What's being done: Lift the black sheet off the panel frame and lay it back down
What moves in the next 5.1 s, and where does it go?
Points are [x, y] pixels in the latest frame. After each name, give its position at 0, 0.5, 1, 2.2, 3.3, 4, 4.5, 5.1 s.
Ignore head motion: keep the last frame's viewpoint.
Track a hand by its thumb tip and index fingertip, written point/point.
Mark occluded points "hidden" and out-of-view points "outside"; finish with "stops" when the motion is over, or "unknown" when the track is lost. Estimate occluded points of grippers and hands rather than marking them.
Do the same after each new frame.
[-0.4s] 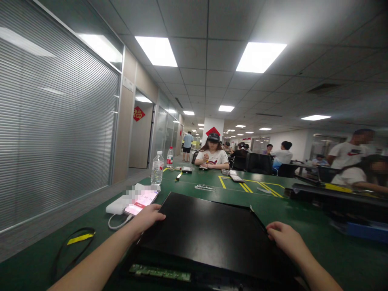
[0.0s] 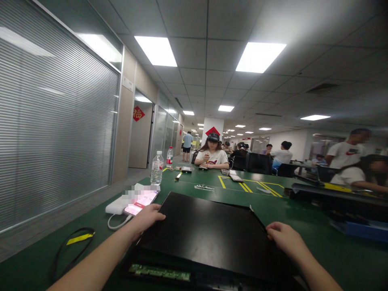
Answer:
left hand: [165, 216]/[167, 211] [166, 211]/[169, 207] [164, 215]/[166, 213] [163, 220]/[163, 221] [168, 241]/[174, 218] [158, 267]/[178, 227] stops

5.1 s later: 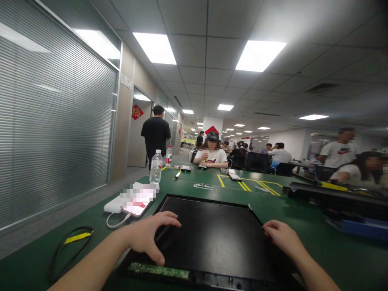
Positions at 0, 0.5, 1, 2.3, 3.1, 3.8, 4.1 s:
thin black sheet: [205, 235] [206, 236] [203, 235] [204, 227] [207, 224] stops
black panel frame with green circuit board: [193, 276] [193, 276] [193, 276] [192, 266] [197, 263] [192, 276] [192, 276]
left hand: [158, 266]/[179, 226] [157, 268]/[179, 226] [152, 271]/[175, 227] [153, 209]/[161, 197] [162, 200]/[158, 194] [164, 204]/[169, 202] [167, 203]/[169, 200]

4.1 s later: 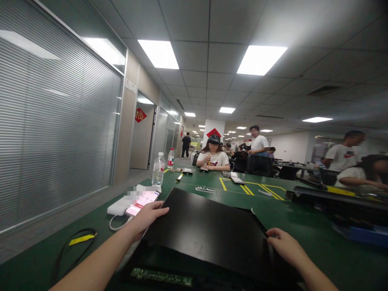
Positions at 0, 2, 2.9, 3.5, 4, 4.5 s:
thin black sheet: [210, 230] [304, 223] [296, 226] [293, 224] [288, 214] [244, 206]
left hand: [171, 208]/[173, 205] [169, 227]/[171, 221] [169, 231]/[172, 225] [168, 231]/[171, 224] [168, 222]/[170, 215] [161, 194]/[164, 197]
right hand: [271, 239]/[267, 236] [311, 235]/[323, 235] [303, 238]/[310, 238] [301, 237]/[309, 237] [299, 223]/[308, 225] [291, 220]/[289, 219]

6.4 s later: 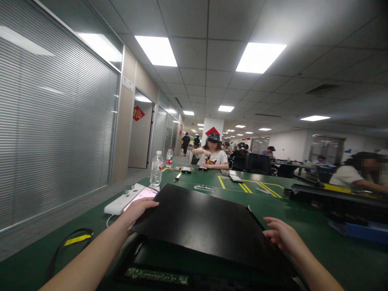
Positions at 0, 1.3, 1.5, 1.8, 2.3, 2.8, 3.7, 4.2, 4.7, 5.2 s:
thin black sheet: [206, 224] [205, 227] [205, 227] stops
left hand: [160, 202]/[162, 201] [162, 208]/[160, 209] [162, 210]/[160, 210] [162, 211]/[161, 210] [163, 212]/[161, 210] [163, 215]/[160, 212] [159, 209]/[160, 209] [159, 209]/[160, 209] [159, 209]/[164, 206] [159, 207]/[161, 205]
right hand: [269, 224]/[264, 219] [270, 222]/[268, 222] [269, 222]/[268, 223] [269, 224]/[268, 223] [270, 226]/[269, 223] [270, 227]/[268, 226] [270, 229]/[267, 230] [271, 230]/[267, 231] [270, 230]/[266, 233] [267, 230]/[265, 235]

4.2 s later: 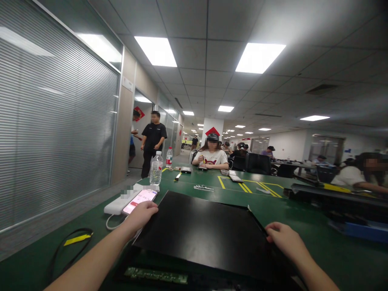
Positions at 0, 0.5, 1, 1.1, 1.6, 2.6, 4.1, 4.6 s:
thin black sheet: [206, 231] [204, 231] [204, 230] [204, 230] [203, 234] [203, 237] stops
left hand: [158, 209]/[159, 209] [158, 209]/[163, 206] [158, 207]/[160, 205] [157, 207]/[160, 204] [155, 215]/[157, 217] [155, 219]/[158, 222] [167, 230]/[170, 216] [168, 264]/[182, 240]

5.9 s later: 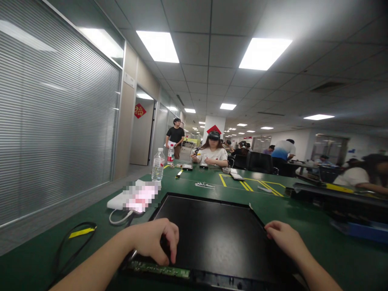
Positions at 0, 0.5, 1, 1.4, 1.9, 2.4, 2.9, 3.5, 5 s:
left hand: [166, 269]/[179, 262] [166, 267]/[180, 263] [164, 267]/[177, 268] [164, 267]/[178, 268] [163, 271]/[174, 266] [165, 272]/[176, 260] [164, 266]/[176, 268] [163, 265]/[173, 268] [159, 219]/[165, 210]

